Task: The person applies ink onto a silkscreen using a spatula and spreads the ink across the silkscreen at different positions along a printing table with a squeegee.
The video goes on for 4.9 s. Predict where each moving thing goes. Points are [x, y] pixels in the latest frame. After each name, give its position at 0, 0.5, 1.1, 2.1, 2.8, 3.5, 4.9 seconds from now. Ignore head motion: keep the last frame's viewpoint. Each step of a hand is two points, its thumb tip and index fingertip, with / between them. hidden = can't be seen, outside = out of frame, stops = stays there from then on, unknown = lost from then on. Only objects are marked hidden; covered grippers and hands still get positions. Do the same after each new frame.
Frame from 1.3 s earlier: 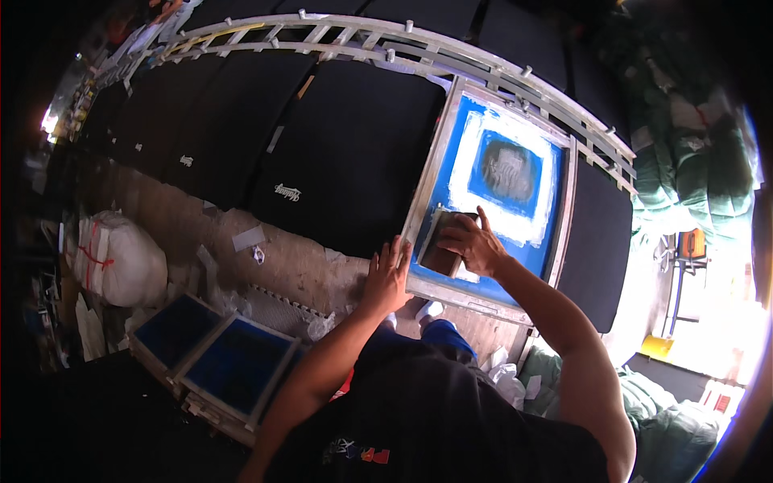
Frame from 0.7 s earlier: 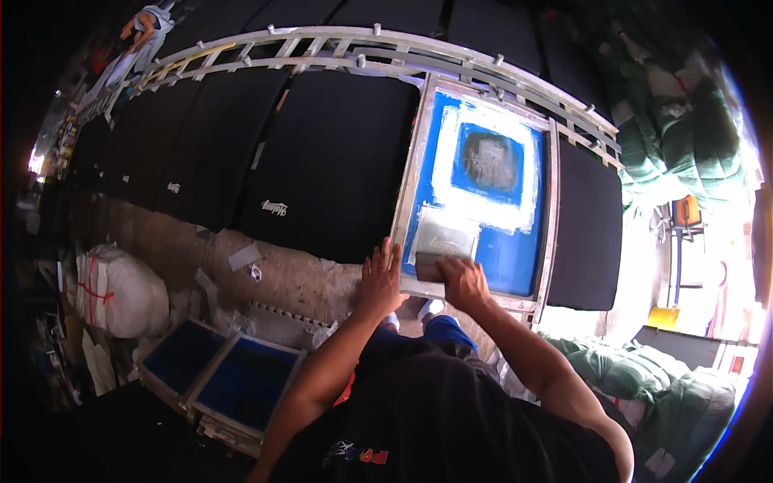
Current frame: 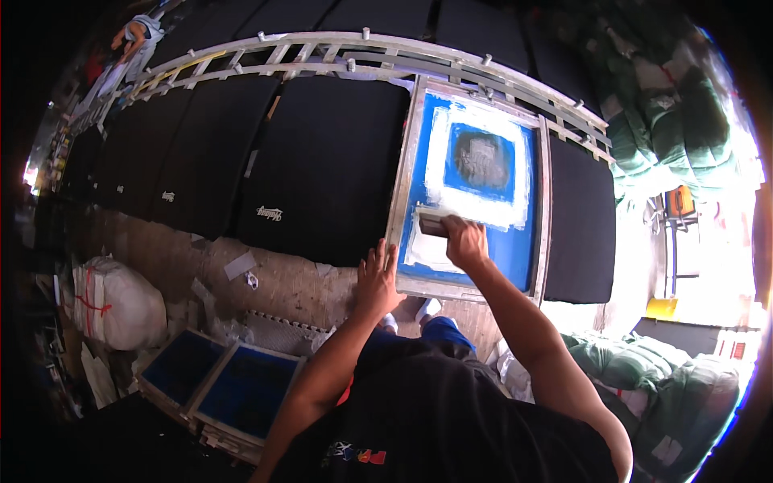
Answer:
blue silkscreen frame with white patches: [471, 190] [471, 190] [471, 190] [485, 198] [582, 228] [582, 228] [572, 225]
brown wooden squeegee: [446, 226] [443, 234] [449, 230] [549, 261] [606, 283] [613, 278] [601, 303]
left hand: [403, 295]/[394, 246] [402, 297]/[393, 246] [377, 279]/[376, 288] [374, 240]/[373, 255] [497, 273]/[482, 281] [536, 271]/[515, 261] [541, 301]/[541, 271]
right hand: [452, 238]/[444, 226] [450, 246]/[442, 236] [463, 241]/[452, 230] [559, 255]/[551, 254] [615, 280]/[606, 279] [624, 272]/[612, 271] [607, 305]/[604, 295]

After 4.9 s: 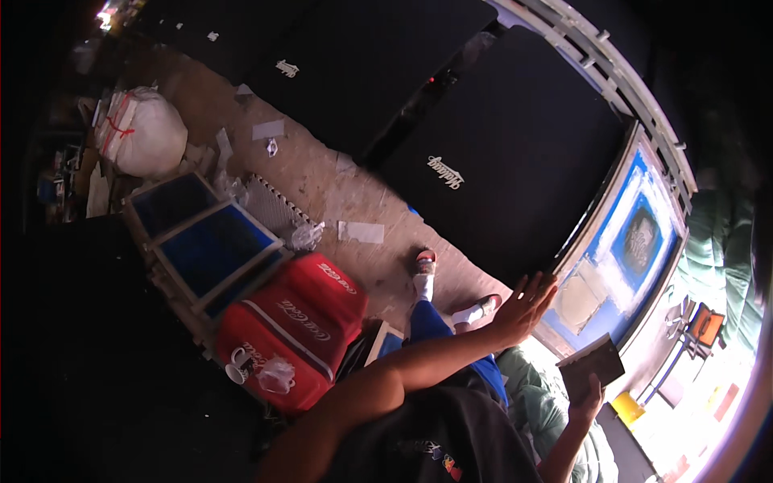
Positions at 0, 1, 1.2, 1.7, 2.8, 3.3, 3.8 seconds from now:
brown wooden squeegee: [591, 368] [609, 352] [611, 347] [586, 321] [577, 299] [586, 286] [587, 309]
left hand: [534, 319]/[554, 285] [526, 326]/[550, 278] [522, 322]/[548, 278] [516, 320]/[547, 275] [518, 324]/[545, 278] [521, 323]/[547, 278] [518, 309]/[508, 280]
right hand: [594, 375]/[599, 361] [608, 363]/[611, 348] [609, 357]/[612, 342] [589, 336]/[592, 322] [577, 312]/[578, 295] [584, 301]/[584, 285] [591, 328]/[590, 311]

